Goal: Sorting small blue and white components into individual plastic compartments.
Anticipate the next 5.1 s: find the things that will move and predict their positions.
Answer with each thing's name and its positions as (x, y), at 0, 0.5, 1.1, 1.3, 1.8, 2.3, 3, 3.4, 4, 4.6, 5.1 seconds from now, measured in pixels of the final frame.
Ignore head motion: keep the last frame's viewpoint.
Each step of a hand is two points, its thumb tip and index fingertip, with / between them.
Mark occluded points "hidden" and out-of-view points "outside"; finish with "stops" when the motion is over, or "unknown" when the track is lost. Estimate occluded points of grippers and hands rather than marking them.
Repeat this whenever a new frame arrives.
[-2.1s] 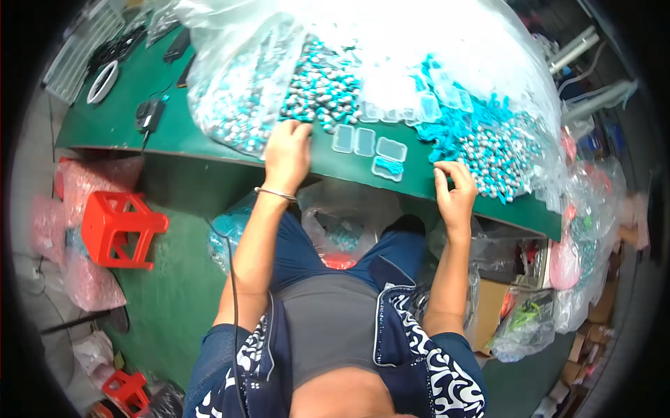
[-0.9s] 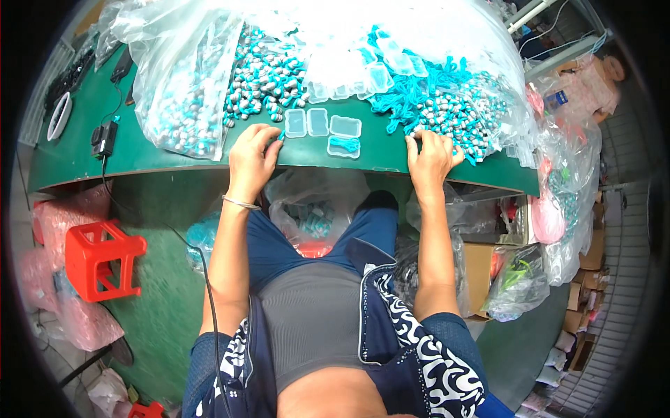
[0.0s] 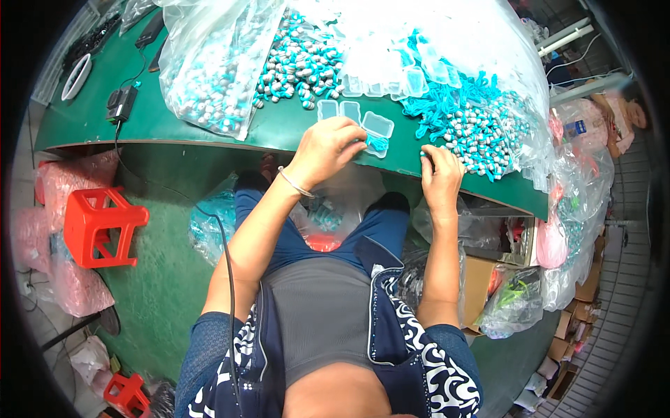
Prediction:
clear hinged plastic case: (377, 134) (377, 134) (377, 133) (376, 135) (379, 135) (379, 143) (359, 171) hidden hidden hidden hidden
clear hinged plastic case: (339, 112) (339, 112) (339, 112) (339, 112) (339, 112) (339, 112) (339, 112) (335, 114) (341, 154) (365, 131) (367, 129)
blue and gray earplug: (423, 154) (375, 150) (380, 150) hidden hidden hidden hidden hidden hidden hidden hidden
left hand: (361, 145)/(362, 136) (363, 150)/(364, 140) (365, 155)/(368, 130) (365, 155)/(367, 131) (366, 154)/(371, 122) (370, 150)/(371, 129) (356, 180)/(352, 165) (327, 225)/(322, 217) (331, 220)/(335, 214) (321, 132)/(321, 122) (307, 108)/(307, 103)
right hand: (426, 157)/(426, 149) (379, 154)/(380, 148) (384, 160)/(385, 142) (393, 158)/(393, 137) (393, 131)/(395, 118) (382, 152)/(386, 135) (370, 148)/(371, 133) (348, 135)/(350, 110) (356, 164)/(356, 150) (390, 124)/(388, 114) (375, 155)/(374, 142)

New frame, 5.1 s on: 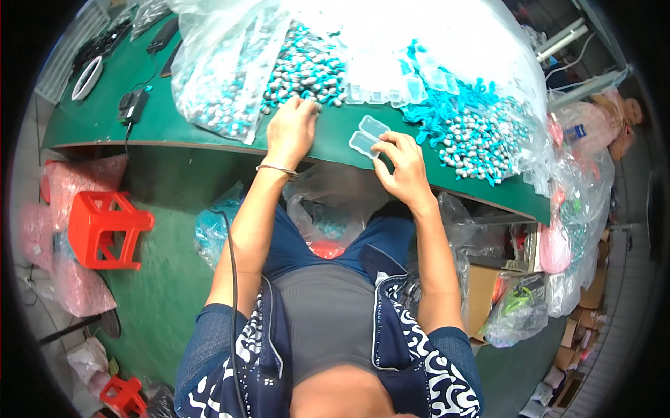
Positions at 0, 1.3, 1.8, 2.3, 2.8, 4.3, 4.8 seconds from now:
left hand: (312, 116)/(312, 111) (343, 136)/(344, 115) (364, 157)/(366, 131) (364, 159)/(364, 133) (364, 157)/(363, 134) (327, 131)/(331, 120) (326, 133)/(337, 125)
right hand: (377, 161)/(377, 149) (368, 146)/(370, 136) (391, 135)/(396, 124) (394, 133)/(395, 121) (372, 146)/(375, 142) (454, 165)/(455, 163) (449, 155)/(446, 149)

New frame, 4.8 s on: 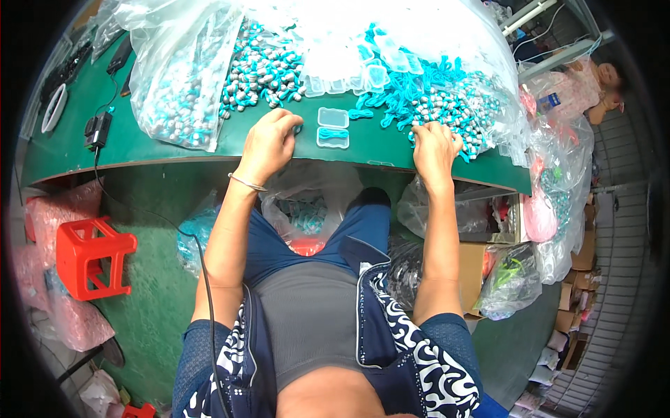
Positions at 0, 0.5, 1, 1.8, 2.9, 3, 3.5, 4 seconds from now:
clear hinged plastic case: (333, 127) (333, 127) (333, 127) (333, 127) (331, 125) (331, 125) (339, 129) (336, 140)
blue and gray earplug: (297, 129) (300, 126) (304, 126) (333, 137) hidden hidden hidden hidden
blue and gray earplug: (415, 125) (400, 124) (368, 137) (344, 138) hidden hidden hidden hidden
left hand: (289, 130)/(299, 119) (295, 130)/(301, 119) (302, 132)/(301, 125) (326, 142)/(326, 138) (325, 144)/(325, 136) (326, 144)/(326, 137) (328, 150)/(325, 138) (331, 148)/(331, 124)
right hand: (418, 136)/(415, 130) (404, 130)/(404, 125) (372, 137)/(370, 131) (345, 143)/(348, 138) (342, 136)/(341, 126) (340, 137)/(340, 127) (351, 125)/(354, 112) (347, 150)/(347, 137)

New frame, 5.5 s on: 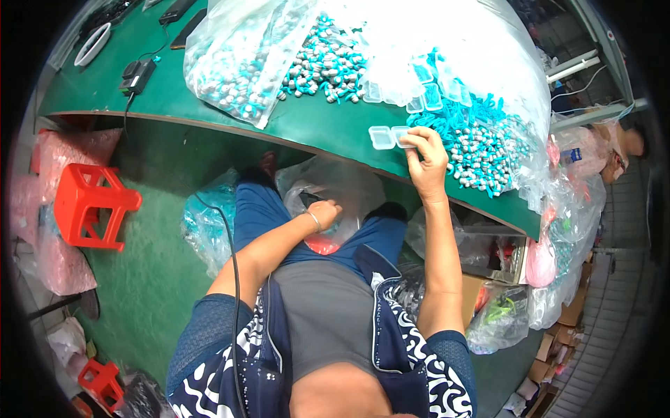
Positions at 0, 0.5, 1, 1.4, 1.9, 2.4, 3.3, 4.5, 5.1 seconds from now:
coiled blue cord: hidden (408, 135) (405, 136) (404, 135) (379, 145) (379, 146) (379, 146) hidden hidden
blue and gray earplug: hidden hidden hidden hidden hidden hidden (345, 113) (382, 148) hidden
blue and gray earplug: hidden hidden hidden hidden hidden hidden (426, 162) (389, 151) hidden
left hand: (334, 220)/(336, 214) (358, 154)/(371, 123) (371, 161)/(372, 131) (370, 161)/(372, 131) (372, 161)/(372, 132) (342, 110)/(341, 96) (341, 115)/(340, 109) (373, 154)/(377, 145) (372, 158)/(379, 133)
right hand: (409, 148)/(404, 138) (421, 137)/(411, 123) (413, 138)/(410, 133) (408, 144)/(408, 134) (386, 151)/(388, 144) (412, 149)/(414, 143) (430, 164)/(429, 158) (390, 156)/(393, 152) (395, 133)/(397, 124)

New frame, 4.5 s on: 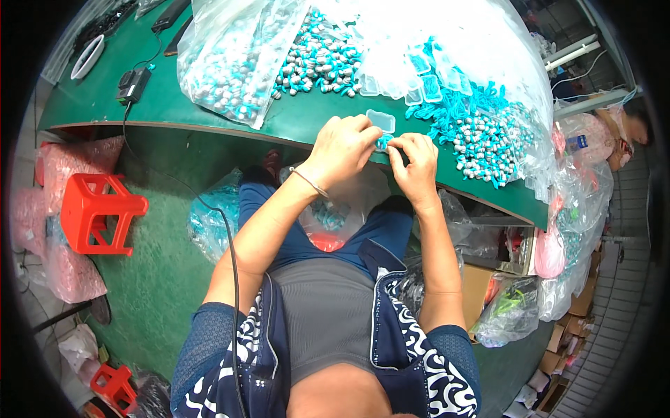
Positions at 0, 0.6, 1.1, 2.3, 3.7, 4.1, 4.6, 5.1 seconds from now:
clear hinged plastic case: (382, 130) (381, 131) (384, 140) (384, 150) (354, 198) hidden hidden hidden
clear hinged plastic case: hidden hidden hidden hidden hidden hidden (385, 116) (370, 129)
left hand: (372, 147)/(375, 139) (371, 152)/(376, 126) (373, 143)/(376, 127) (377, 154)/(368, 146) (350, 206)/(343, 195) (355, 205)/(354, 199) (347, 112)/(347, 98) (347, 102)/(349, 92)
right hand: (390, 149)/(392, 145) (393, 125)/(395, 115) (384, 151)/(388, 132) (441, 137)/(465, 120) (436, 131)/(453, 115) (419, 118)/(426, 103) (392, 139)/(391, 132) (396, 133)/(390, 125)

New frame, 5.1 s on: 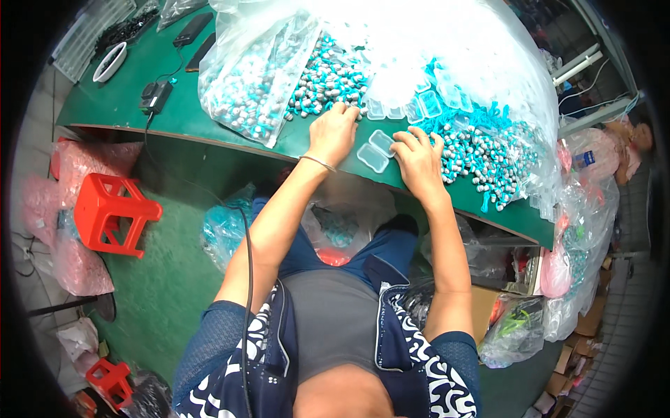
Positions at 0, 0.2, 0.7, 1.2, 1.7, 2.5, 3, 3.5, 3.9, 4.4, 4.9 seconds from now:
coiled blue cord: (486, 202) (486, 202) (486, 202) (484, 200) (395, 154) (379, 153) (379, 153) hidden hidden hidden hidden
blue and gray earplug: hidden hidden hidden hidden (352, 141) (355, 139) (355, 140) (378, 151) (378, 157) hidden hidden
blue and gray earplug: hidden hidden hidden hidden hidden hidden (417, 154) (386, 153) (386, 153) hidden hidden
left hand: (355, 125)/(357, 114) (356, 121)/(357, 112) (345, 134)/(346, 128) (350, 134)/(352, 127) (347, 138)/(352, 133) (353, 143)/(354, 133) (352, 144)/(352, 135) (372, 154)/(374, 146) (371, 163)/(372, 156) (375, 167)/(377, 149) (375, 169)/(378, 140)
right hand: (400, 155)/(394, 147) (391, 164)/(393, 159) (357, 156)/(368, 154) (480, 204)/(489, 200) (404, 163)/(406, 156) (398, 152)/(397, 143) (421, 155)/(420, 149) (388, 157)/(392, 154) (388, 159)/(390, 155) (394, 153)/(395, 148) (390, 140)/(389, 129)

